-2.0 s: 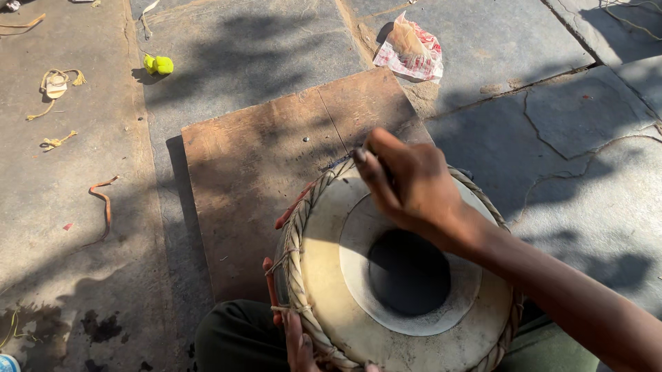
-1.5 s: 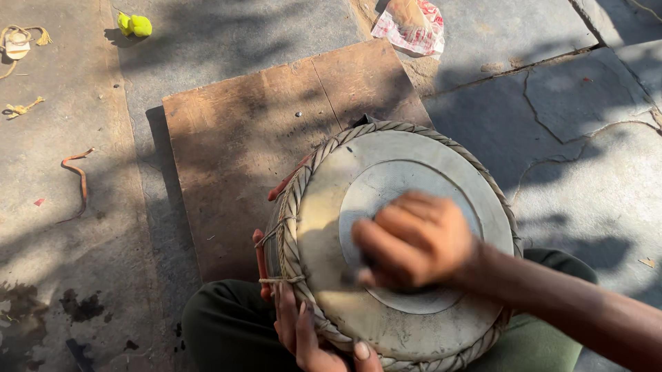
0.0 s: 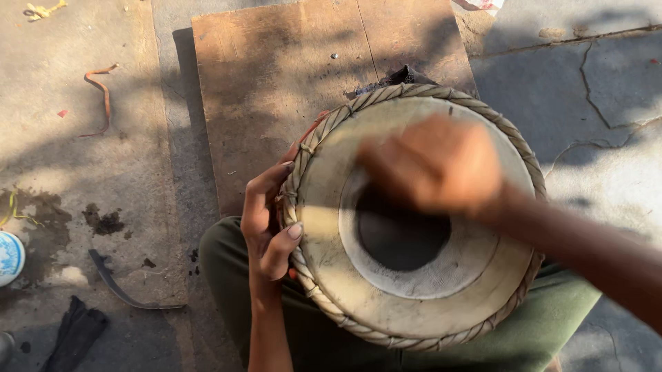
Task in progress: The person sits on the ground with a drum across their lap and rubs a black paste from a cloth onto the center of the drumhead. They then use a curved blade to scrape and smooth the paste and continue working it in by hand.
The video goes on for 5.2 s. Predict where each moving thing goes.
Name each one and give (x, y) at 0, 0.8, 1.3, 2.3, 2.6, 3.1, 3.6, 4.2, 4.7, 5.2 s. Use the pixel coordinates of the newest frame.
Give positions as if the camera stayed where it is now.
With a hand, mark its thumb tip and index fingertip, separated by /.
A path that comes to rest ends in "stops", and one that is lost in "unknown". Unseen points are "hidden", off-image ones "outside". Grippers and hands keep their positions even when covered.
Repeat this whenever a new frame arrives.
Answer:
tabla drum with braided rim: (412, 216) (400, 209) (387, 217) (377, 219) (374, 218) (375, 220) (371, 219) stops
black cloth: (398, 80) (398, 80) (433, 102) (428, 100) (432, 99) (432, 100) (436, 98) (434, 99) stops
left hand: (298, 226)/(288, 163) (440, 258)/(446, 169) (428, 252)/(440, 167) (412, 277)/(420, 193) (410, 275)/(417, 193) (410, 269)/(417, 188) (408, 272)/(409, 197) (407, 278)/(405, 207) stops
right hand: (392, 139)/(393, 132) (554, 315)/(551, 302) (435, 129)/(437, 115) (459, 93)/(468, 63) (442, 115)/(421, 92) (438, 113)/(432, 97) (439, 109)/(428, 91) (446, 111)/(448, 100) (449, 104)/(452, 95) (438, 107)/(436, 90)

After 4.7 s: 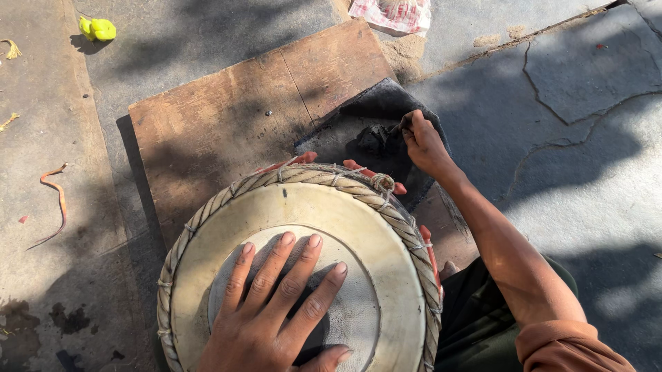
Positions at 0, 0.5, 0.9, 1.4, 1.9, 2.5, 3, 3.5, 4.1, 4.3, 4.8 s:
right hand: (403, 128)/(404, 119) (392, 133)/(386, 117) (384, 143)/(378, 134) (398, 131)/(396, 115) (403, 139)/(396, 123) (417, 131)/(414, 116) (417, 145)/(408, 132) (392, 155)/(396, 138) (387, 163)/(375, 150) (390, 174)/(382, 161) (412, 143)/(410, 127)

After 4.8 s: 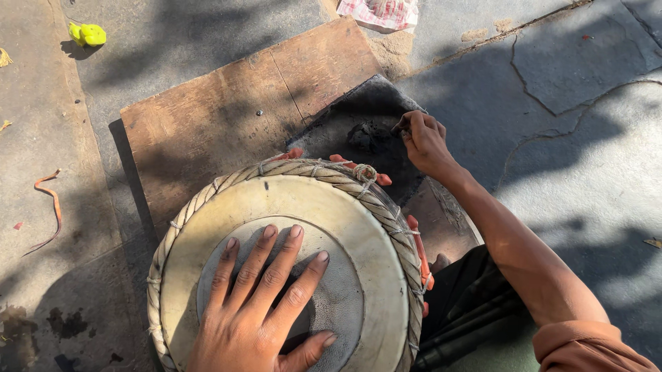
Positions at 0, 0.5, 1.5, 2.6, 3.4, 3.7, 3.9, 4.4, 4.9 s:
tabla drum with braided rim: (286, 284) (285, 285) (281, 277) (317, 285) (302, 283) stops
black cloth: (364, 130) (363, 130) (351, 132) (329, 125) stops
left hand: (335, 334)/(320, 258) (334, 334)/(319, 259) (332, 333)/(319, 260) (260, 266)/(219, 182) (267, 259)/(242, 195) (263, 258)/(240, 196) (261, 257)/(240, 196) (255, 258)/(235, 201) (246, 257)/(232, 200)
right hand: (404, 139)/(402, 123) (407, 134)/(408, 114) (380, 147)/(379, 111) outside/(352, 328) outside/(345, 370) outside/(325, 351) outside/(339, 344) (364, 360)/(362, 306) outside/(354, 358)

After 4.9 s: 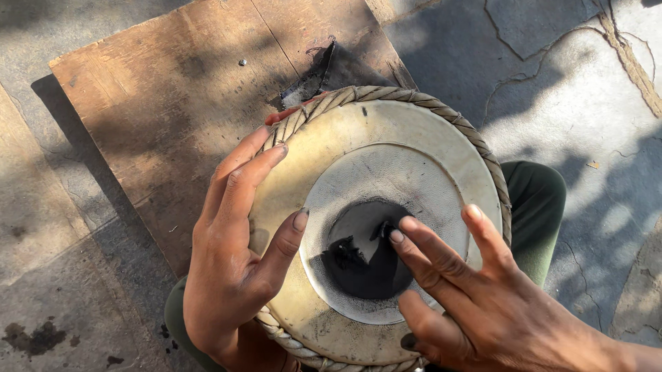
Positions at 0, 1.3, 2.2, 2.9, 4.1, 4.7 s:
right hand: (426, 321)/(419, 293) (430, 267)/(433, 278) (443, 281)/(432, 266) (422, 286)/(407, 267) (417, 299)/(377, 274) (431, 285)/(395, 257)

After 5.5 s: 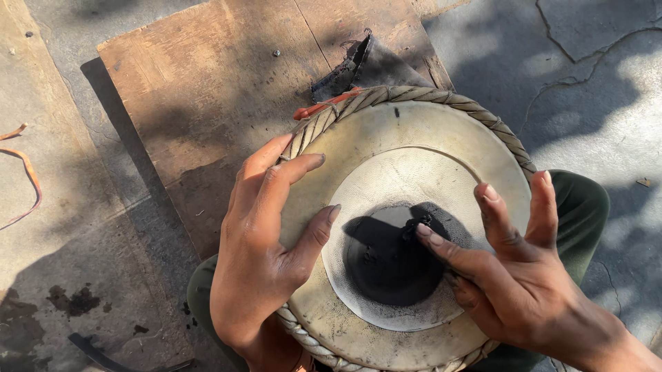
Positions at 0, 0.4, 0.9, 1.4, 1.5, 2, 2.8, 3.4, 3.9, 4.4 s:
left hand: (334, 214)/(312, 160) (335, 213)/(312, 161) (333, 212)/(310, 160) (336, 212)/(316, 166) (335, 211)/(315, 169) (338, 213)/(320, 179) (340, 220)/(320, 190) stops
right hand: (465, 270)/(441, 246) (459, 299)/(425, 278) (468, 310)/(435, 278) (443, 283)/(412, 260) (447, 275)/(419, 250) (455, 254)/(421, 238) (455, 298)/(420, 280) (450, 315)/(422, 295) (452, 299)/(430, 282) (434, 292)/(413, 275)

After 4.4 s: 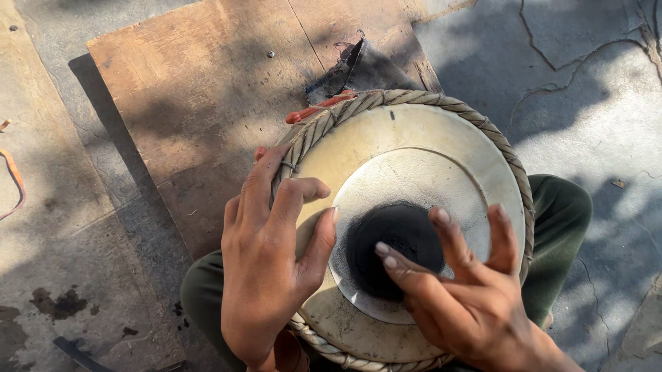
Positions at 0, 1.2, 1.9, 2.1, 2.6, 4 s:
left hand: (331, 218)/(316, 191) (332, 225)/(320, 202) (334, 224)/(322, 202) (333, 224)/(322, 202) (336, 223)/(322, 205) (337, 221)/(315, 182)
right hand: (427, 287)/(407, 271) (435, 279)/(423, 256) (426, 300)/(409, 281) (412, 287)/(388, 268) (412, 295)/(391, 278) (446, 271)/(415, 251)

